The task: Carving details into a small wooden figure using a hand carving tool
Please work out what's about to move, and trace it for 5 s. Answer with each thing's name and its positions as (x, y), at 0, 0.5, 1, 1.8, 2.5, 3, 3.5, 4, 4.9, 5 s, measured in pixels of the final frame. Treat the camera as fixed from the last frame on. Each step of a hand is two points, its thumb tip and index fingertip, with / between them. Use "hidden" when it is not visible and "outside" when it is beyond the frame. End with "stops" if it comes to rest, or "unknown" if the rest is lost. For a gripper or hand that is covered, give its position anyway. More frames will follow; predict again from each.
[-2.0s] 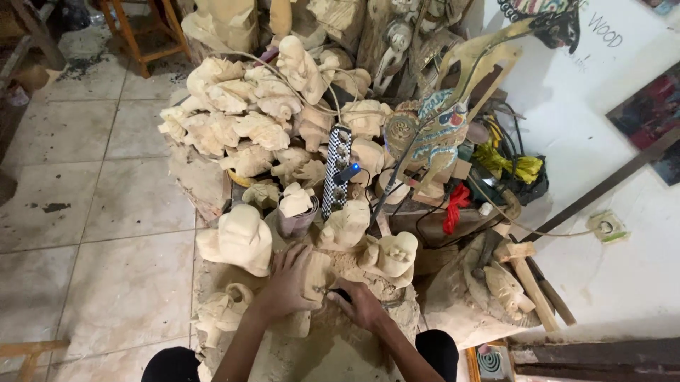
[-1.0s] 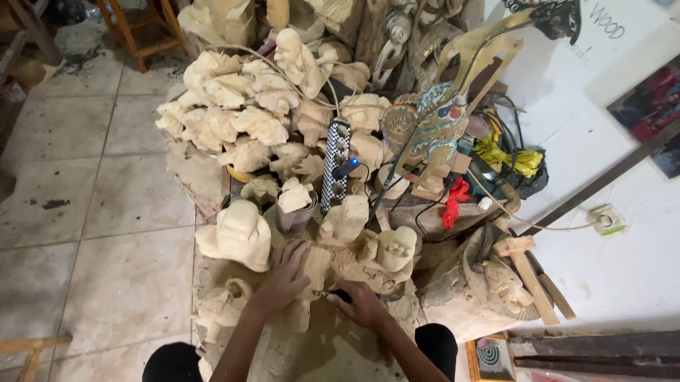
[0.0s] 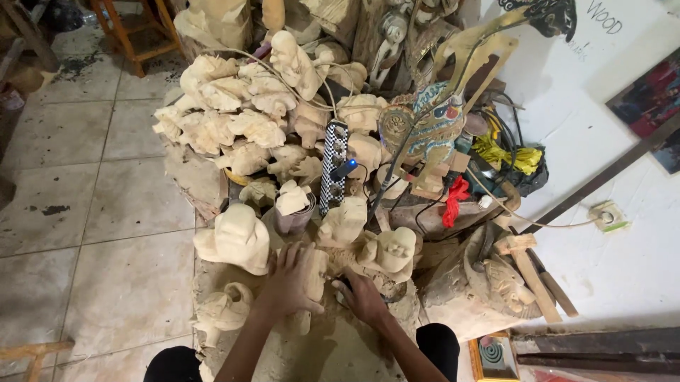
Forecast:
left hand: (325, 315)/(311, 243) (325, 301)/(313, 243) (326, 301)/(315, 244) (326, 302)/(312, 246) (326, 301)/(313, 245) (326, 300)/(314, 245) (326, 300)/(314, 244) (326, 301)/(312, 244) (329, 292)/(306, 241) (328, 291)/(307, 241)
right hand: (334, 283)/(335, 280) (339, 283)/(337, 279) (337, 294)/(335, 285) (339, 290)/(335, 282) (340, 290)/(338, 289) (340, 290)/(339, 288) (337, 294)/(339, 292) (338, 286)/(339, 280) (338, 272)/(335, 264) (339, 273)/(337, 271)

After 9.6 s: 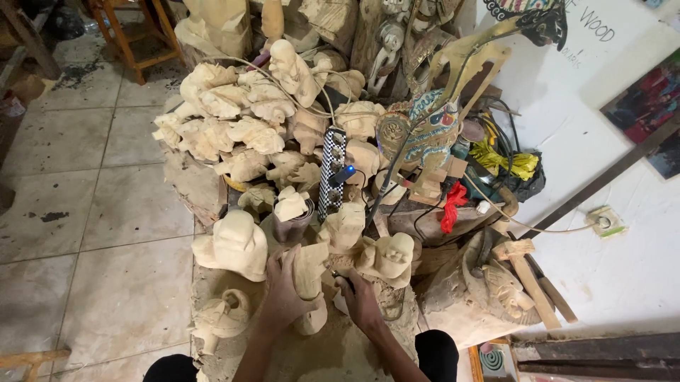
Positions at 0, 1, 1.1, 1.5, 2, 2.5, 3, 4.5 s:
black rotary carving tool: (348, 283) (351, 274) (353, 270) (347, 273) (347, 276) (348, 279) (351, 276) (356, 275)
left hand: (321, 299)/(298, 247) (323, 298)/(302, 247) (325, 299)/(302, 247) (322, 300)/(301, 247) (322, 298)/(300, 246) (318, 302)/(298, 246) (319, 300)/(295, 246) (313, 284)/(307, 241)
right hand: (338, 278)/(334, 276) (341, 271)/(340, 273) (344, 266)/(342, 269) (335, 270)/(332, 262) (333, 272)/(329, 261) (332, 276)/(327, 268) (339, 272)/(335, 264) (335, 268)/(338, 263)

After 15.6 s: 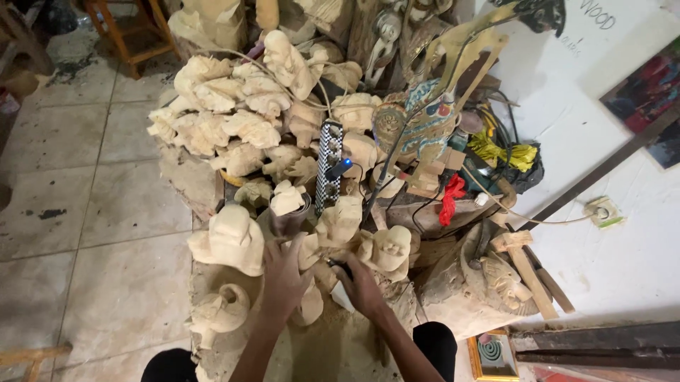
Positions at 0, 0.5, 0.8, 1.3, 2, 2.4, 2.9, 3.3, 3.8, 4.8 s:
left hand: (320, 265)/(302, 231) (328, 283)/(302, 237) (329, 290)/(301, 237) (320, 276)/(292, 231) stops
right hand: (334, 268)/(331, 262) (337, 270)/(338, 274) (338, 268)/(337, 264) (338, 268)/(338, 266) (332, 258)/(334, 259) (334, 262)/(334, 263) (331, 265)/(333, 266) (333, 260)/(333, 257) (336, 256)/(337, 254) (335, 254)/(336, 257)

